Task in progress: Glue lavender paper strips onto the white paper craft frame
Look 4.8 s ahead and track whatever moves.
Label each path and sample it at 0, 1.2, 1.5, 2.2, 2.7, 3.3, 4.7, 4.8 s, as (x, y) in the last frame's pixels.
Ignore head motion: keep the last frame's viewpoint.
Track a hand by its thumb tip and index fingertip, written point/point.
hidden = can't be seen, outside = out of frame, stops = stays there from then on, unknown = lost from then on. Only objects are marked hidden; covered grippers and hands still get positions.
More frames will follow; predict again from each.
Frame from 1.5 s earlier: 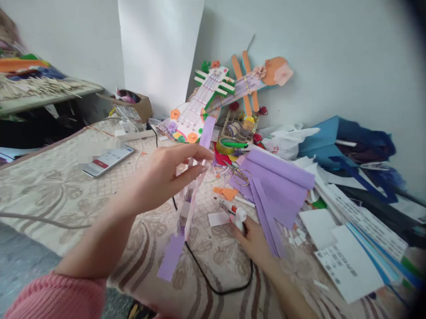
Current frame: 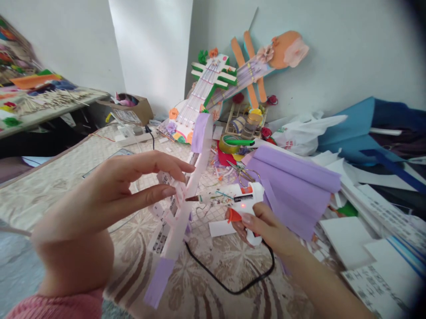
white hot glue gun: (237, 198) (271, 241) (284, 249) (271, 256) (255, 255) (255, 256) (247, 266) (247, 264)
white guitar-shaped craft frame with lavender strips: (180, 206) (166, 217) (157, 227) (162, 232) (164, 232) (165, 230) (157, 227) (159, 226)
left hand: (174, 186)/(188, 184) (187, 181)/(202, 174) (188, 181)/(203, 181) (192, 180)/(208, 183) (190, 178)/(204, 181) (189, 174)/(204, 178) (189, 178)/(197, 184) (189, 179)/(198, 178)
right hand: (239, 215)/(241, 233) (258, 264)/(253, 250) (263, 274)/(255, 252) (252, 273)/(252, 249) (240, 265)/(237, 262) (244, 266)/(240, 248) (238, 273)/(234, 263) (240, 274)/(236, 263)

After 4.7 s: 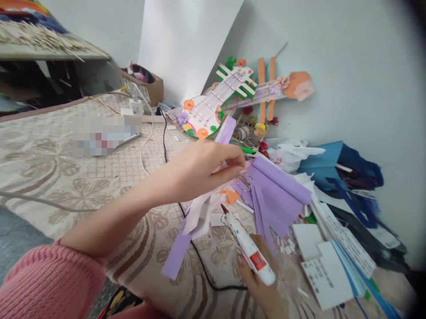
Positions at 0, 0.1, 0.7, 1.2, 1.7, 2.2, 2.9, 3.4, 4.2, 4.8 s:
white hot glue gun: (249, 248) (248, 247) (235, 217) (240, 218) (234, 220) stops
white guitar-shaped craft frame with lavender strips: (201, 204) (203, 203) (216, 195) (216, 194) (217, 195) (217, 193) (216, 192) (218, 191) (217, 192) (221, 192)
left hand: (242, 168)/(241, 174) (241, 168)/(242, 170) (242, 168)/(242, 167) (238, 168)/(237, 168) (233, 168)/(235, 167) (231, 166)/(231, 167) (229, 163)/(233, 163) (228, 159)/(236, 159) (232, 163)/(234, 163) (234, 157)/(238, 153)
right hand: (241, 254)/(239, 246) (242, 254)/(240, 246) (230, 226)/(228, 217) (241, 235)/(237, 230) (237, 231)/(231, 230) (241, 230)/(231, 228) (246, 228)/(235, 217) stops

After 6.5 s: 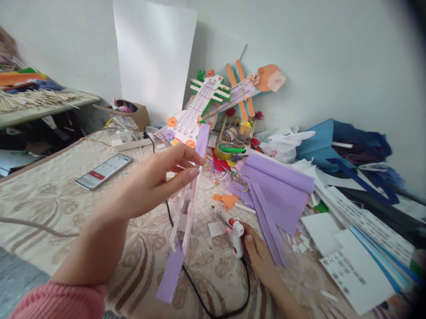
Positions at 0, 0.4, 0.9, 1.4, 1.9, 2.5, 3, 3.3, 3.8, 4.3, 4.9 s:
white guitar-shaped craft frame with lavender strips: (186, 204) (187, 204) (186, 203) (185, 202) (185, 203) (182, 204) (180, 214) (177, 218) (183, 212) (182, 207) (189, 201)
left hand: (197, 171)/(202, 167) (197, 170)/(201, 167) (195, 167)/(199, 163) (197, 170)/(199, 165) (200, 167)/(202, 162) (191, 158)/(202, 159) (183, 169)/(196, 158) (180, 171)/(190, 156) (159, 179)/(166, 165) (176, 193)/(185, 184) (181, 194)/(188, 186)
right hand: (244, 235)/(234, 224) (244, 235)/(234, 224) (244, 235)/(234, 224) (243, 234)/(233, 224) (244, 234)/(233, 224) (254, 230)/(244, 218) (248, 260)/(242, 239) (190, 266)/(178, 245) (187, 254)/(179, 242) (189, 245)/(181, 236) (198, 232)/(193, 223)

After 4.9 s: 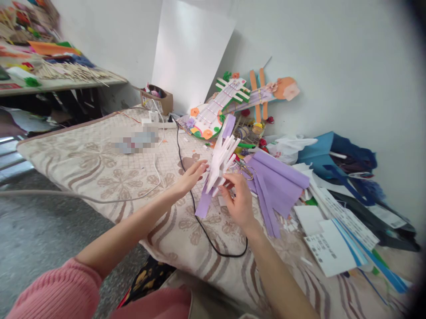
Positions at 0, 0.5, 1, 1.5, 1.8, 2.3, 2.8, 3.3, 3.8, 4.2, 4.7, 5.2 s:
left hand: (205, 163)/(208, 162) (203, 197)/(207, 179) (202, 192)/(205, 182) (206, 190)/(207, 179) (208, 190)/(208, 180) (210, 189)/(207, 180) (206, 188)/(205, 180) (208, 190)/(204, 171) (196, 177)/(214, 167) (215, 181)/(225, 176) (212, 173)/(222, 165) (207, 151)/(221, 137)
right hand: (221, 186)/(221, 177) (225, 187)/(220, 176) (226, 188)/(219, 175) (222, 192)/(221, 179) (219, 183)/(224, 177) (217, 183)/(223, 183) (219, 197)/(218, 197) (215, 201)/(217, 194) (215, 188)/(218, 180) (218, 205)/(211, 197) (210, 213)/(201, 205) (231, 178)/(229, 169)

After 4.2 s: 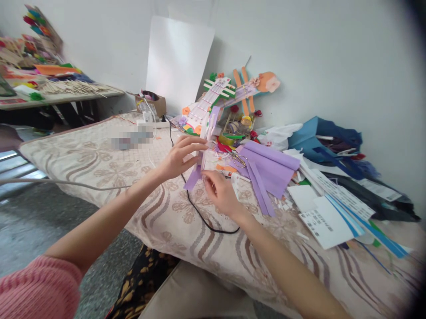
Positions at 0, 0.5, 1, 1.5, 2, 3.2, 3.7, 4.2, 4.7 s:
white guitar-shaped craft frame with lavender strips: (204, 146) (205, 146) (205, 133) (214, 120) (214, 124) (209, 126) (200, 114) (200, 112) (203, 121)
left hand: (201, 156)/(209, 150) (197, 150)/(205, 142) (190, 129)/(201, 114) (202, 131)/(207, 109) (159, 113)/(163, 113) (193, 159)/(184, 129) (195, 163)/(195, 133) (199, 156)/(195, 128) (201, 149)/(193, 132)
right hand: (206, 182)/(199, 175) (201, 193)/(191, 186) (216, 154)/(214, 147) (208, 141)/(203, 133) (233, 128)/(227, 134) (243, 161)/(240, 161) (241, 161)/(238, 158) (239, 148)/(237, 150) (232, 125)/(226, 128)

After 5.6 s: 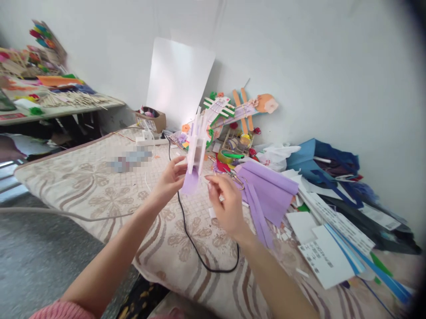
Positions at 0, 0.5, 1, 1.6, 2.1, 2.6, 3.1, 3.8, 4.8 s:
white guitar-shaped craft frame with lavender strips: (197, 151) (183, 149) (180, 149) (181, 149) (196, 151) (203, 154) (203, 155) (200, 154) (200, 151)
left hand: (195, 179)/(187, 160) (184, 172)/(181, 157) (180, 172)/(179, 158) (183, 171)/(185, 163) (194, 176)/(186, 156) (199, 180)/(192, 159) (201, 184)/(194, 161) (197, 180)/(193, 161) (193, 180)/(190, 159)
right hand: (213, 186)/(204, 180) (199, 190)/(185, 173) (195, 187)/(180, 171) (194, 188)/(183, 172) (203, 195)/(196, 177) (221, 205)/(213, 199) (208, 198)/(200, 195) (204, 199)/(195, 196) (229, 229)/(230, 225)

